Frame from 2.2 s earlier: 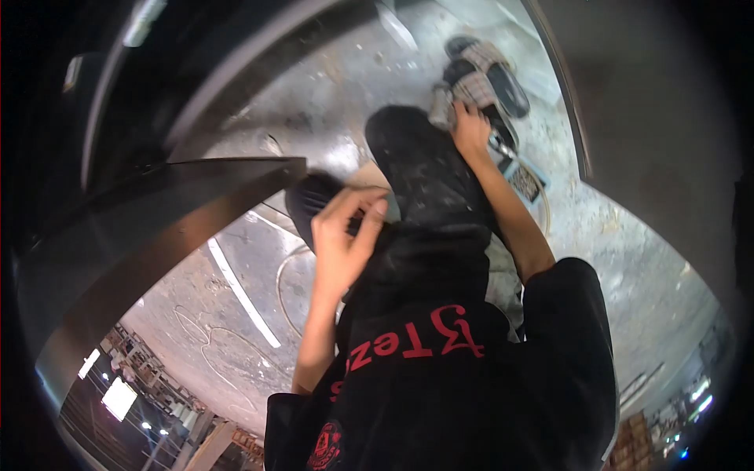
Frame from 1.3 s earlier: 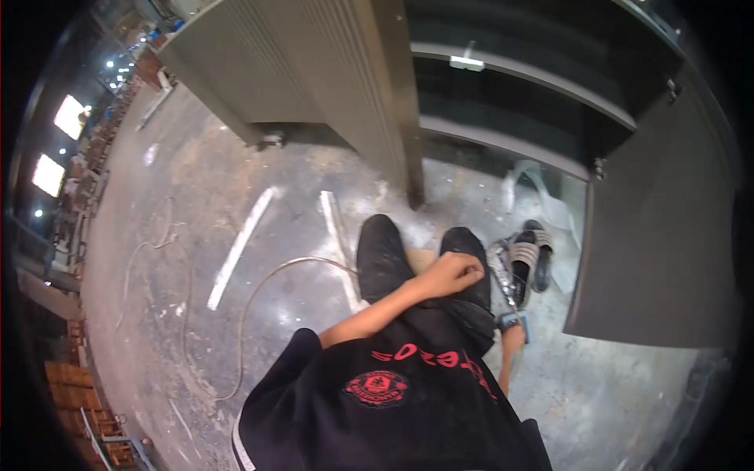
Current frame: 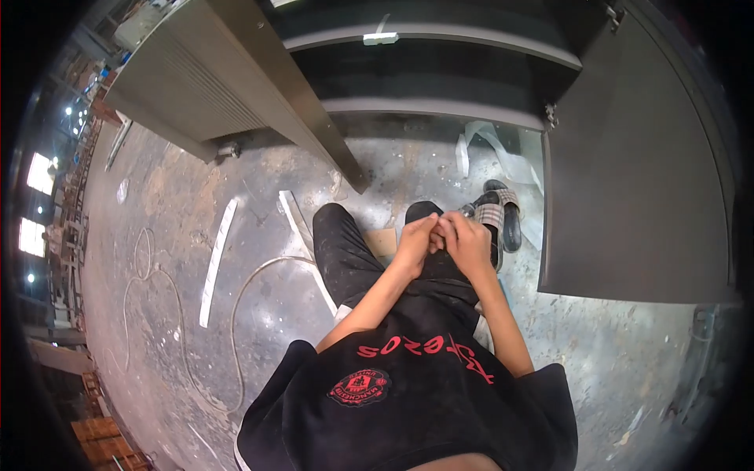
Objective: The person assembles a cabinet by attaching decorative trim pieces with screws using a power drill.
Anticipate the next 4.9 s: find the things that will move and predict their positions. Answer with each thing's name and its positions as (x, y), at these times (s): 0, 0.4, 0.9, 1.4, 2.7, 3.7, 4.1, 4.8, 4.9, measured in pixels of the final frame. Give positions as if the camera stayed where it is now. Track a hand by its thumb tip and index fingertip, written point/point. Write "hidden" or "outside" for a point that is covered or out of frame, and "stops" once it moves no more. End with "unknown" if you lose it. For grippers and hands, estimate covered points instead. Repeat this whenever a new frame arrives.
silver pneumatic drill: (469, 212) (466, 215) (463, 217) (459, 197) (409, 221) (399, 229) (391, 220) (375, 209) (373, 206)
small screw: hidden hidden (373, 268) (339, 235) (364, 130) (339, 149) (338, 141) (331, 132) hidden
left hand: (434, 215)/(444, 228) (378, 228)/(388, 234) (364, 266)/(374, 271) (343, 237)/(357, 246) (361, 132)/(379, 138) (312, 134)/(327, 110) (314, 140)/(329, 113) (314, 134)/(328, 112) (313, 133)/(327, 112)
right hand: (445, 222)/(448, 221) (451, 219)/(459, 206) (462, 232)/(470, 223) (448, 208)/(455, 202) (410, 209)/(412, 193) (408, 220)/(410, 205) (402, 213)/(401, 197) (385, 209)/(388, 188) (383, 208)/(387, 186)

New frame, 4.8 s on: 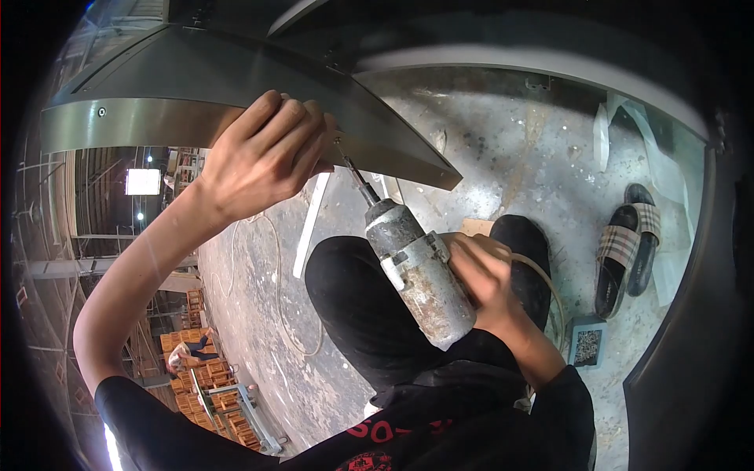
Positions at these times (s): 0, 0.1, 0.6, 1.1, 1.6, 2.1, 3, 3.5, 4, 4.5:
silver pneumatic drill: (418, 272) (416, 268) (400, 262) (487, 246) (573, 236) (572, 252) (563, 229) (458, 303) (438, 288) (408, 273)
ribbed cabinet door with metal trim: (242, 94) (240, 94) (239, 89) (239, 91) (315, 116) (242, 86) stops
small screw: (341, 147) hidden hidden hidden hidden hidden hidden (366, 201) (361, 178) (340, 148)
left hand: (312, 156)/(322, 118) (310, 155)/(322, 117) (308, 155)/(320, 118) (312, 162)/(327, 123) (323, 162)/(348, 130) (530, 171)/(531, 166) (473, 208)/(482, 211) (350, 173)/(371, 192) (350, 147)/(374, 168) (332, 147)/(358, 148)
right hand: (426, 285)/(440, 248) (422, 284)/(437, 245) (408, 284)/(426, 241) (478, 267)/(494, 232) (565, 253)/(574, 252) (561, 267)/(576, 257) (550, 255)/(564, 231) (470, 303)/(473, 268) (451, 293)/(457, 257) (419, 307)/(433, 247)

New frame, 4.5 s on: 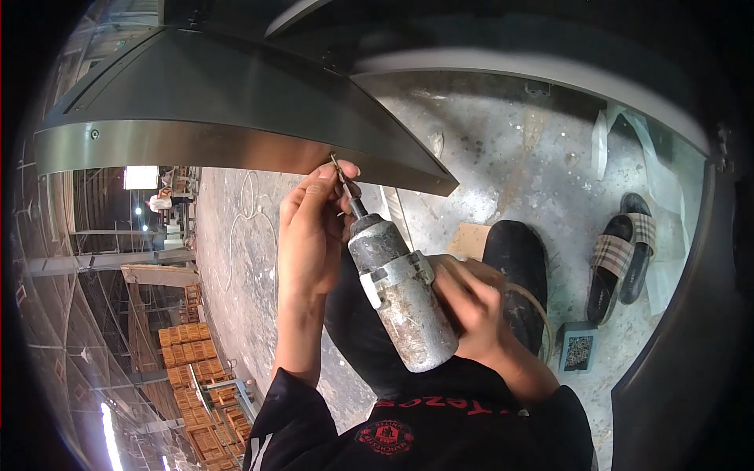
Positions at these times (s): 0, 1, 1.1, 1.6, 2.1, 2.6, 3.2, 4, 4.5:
silver pneumatic drill: (401, 291) (397, 285) (396, 286) (396, 285) (401, 280) (396, 277) (406, 270) (403, 261) (401, 257)
ribbed cabinet door with metal trim: (236, 106) (259, 101) (259, 102) (261, 101) (255, 99) (255, 98) (249, 101) (251, 94) (252, 92)
left hand: (327, 169)/(353, 170) (316, 166)/(328, 124) stops
right hand: (410, 323)/(425, 267) (405, 314)/(423, 259) (405, 311)/(423, 260) (406, 310)/(423, 259) (405, 306)/(425, 267) (394, 319)/(422, 264) (405, 304)/(431, 270) (403, 300)/(430, 262) (400, 297)/(427, 259)

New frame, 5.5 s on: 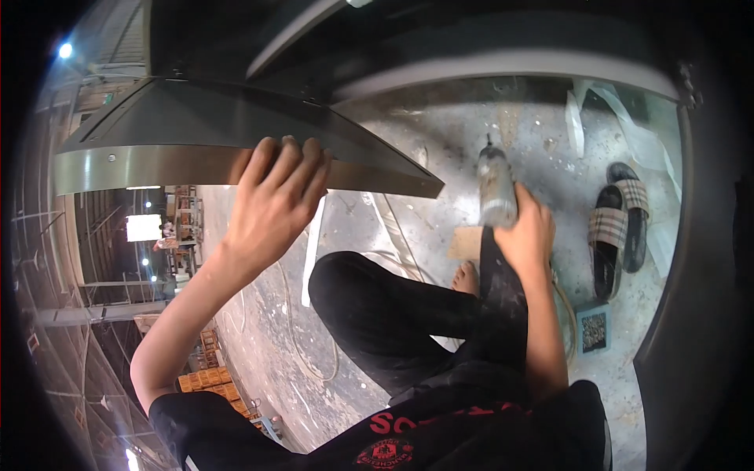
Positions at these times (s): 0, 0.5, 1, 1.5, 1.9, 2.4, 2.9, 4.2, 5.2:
silver pneumatic drill: (496, 188) (539, 193) stops
ribbed cabinet door with metal trim: (242, 132) (254, 143) (242, 140) (248, 116) (287, 83) (300, 72) (295, 72) (298, 10) (339, 23)
left hand: (312, 188)/(322, 151) (425, 196)/(430, 183) (381, 232)/(392, 209) (52, 185)/(45, 172) (58, 160)/(41, 161) (64, 134)/(43, 143) unknown
right hand: (499, 216)/(512, 186) (542, 209)/(551, 198) (445, 189)/(442, 190) (444, 188)/(442, 188) (449, 180)/(452, 177) (456, 169)/(460, 167) (458, 164)/(461, 164) (518, 222)/(517, 221) (559, 273)/(559, 269)

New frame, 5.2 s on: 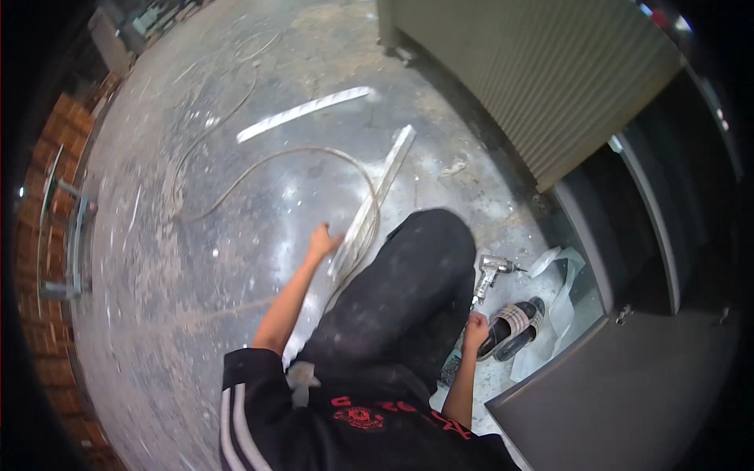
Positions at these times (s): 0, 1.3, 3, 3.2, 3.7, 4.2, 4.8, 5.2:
long foam-wrapped metal trim strip: (303, 110) (303, 110) (330, 31) (353, 63) (384, 150) (373, 139) (401, 143) (459, 50)
clear plastic wrapping film: hidden hidden hidden (428, 114) (416, 180) (437, 173) (465, 164) (527, 128)
left hand: (341, 237)/(326, 223) (311, 222)/(308, 217) (291, 2)/outside (290, 26)/(292, 12) (346, 112)/(346, 109) (367, 119)/(357, 120) (389, 112)/(388, 115) (445, 29)/(440, 33)
right hand: (471, 316)/(470, 314) (446, 328)/(444, 327) (409, 156)/(430, 122) (437, 129)/(447, 125) (437, 173)/(428, 194) (415, 192)/(418, 190) (483, 168)/(487, 172) (537, 174)/(547, 188)

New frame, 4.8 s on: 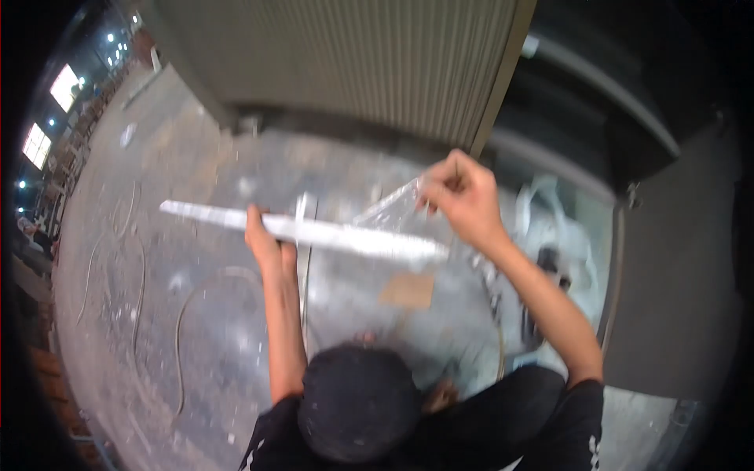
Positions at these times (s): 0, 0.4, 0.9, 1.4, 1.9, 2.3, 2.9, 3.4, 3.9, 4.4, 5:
long foam-wrapped metal trim strip: (300, 230) (265, 38) (188, 73) (208, 74) (168, 46) (138, 124) (77, 162) (68, 124) (151, 104) (147, 70) (167, 110)
clear plastic wrapping film: (395, 203) (466, 89) (575, 149) (530, 119) (536, 132) (519, 205) (503, 210) (485, 168) hidden hidden hidden
white foam wrapping: hidden hidden hidden (406, 118) (335, 94) (337, 170) (291, 140) (260, 166) (407, 81) (368, 128) (326, 75)
left hand: (261, 204)/(263, 207) (249, 49)/(247, 61) (207, 71)/(200, 81) (191, 78)/(193, 68) (174, 66)/(179, 42) (119, 148)/(120, 123) (108, 172)/(102, 160) (98, 148)/(99, 119) (153, 129)/(158, 114) (183, 88)/(173, 88) (216, 110)/(222, 107)
right hand: (421, 190)/(429, 190) (545, 156)/(567, 165) (720, 228)/(720, 258) (658, 134)/(657, 147) (702, 116)/(697, 119) (641, 200)/(636, 201) (616, 194)/(623, 198) (322, 200)/(310, 183) (508, 126)/(502, 108) (537, 212)/(537, 203) (676, 52)/(661, 28)

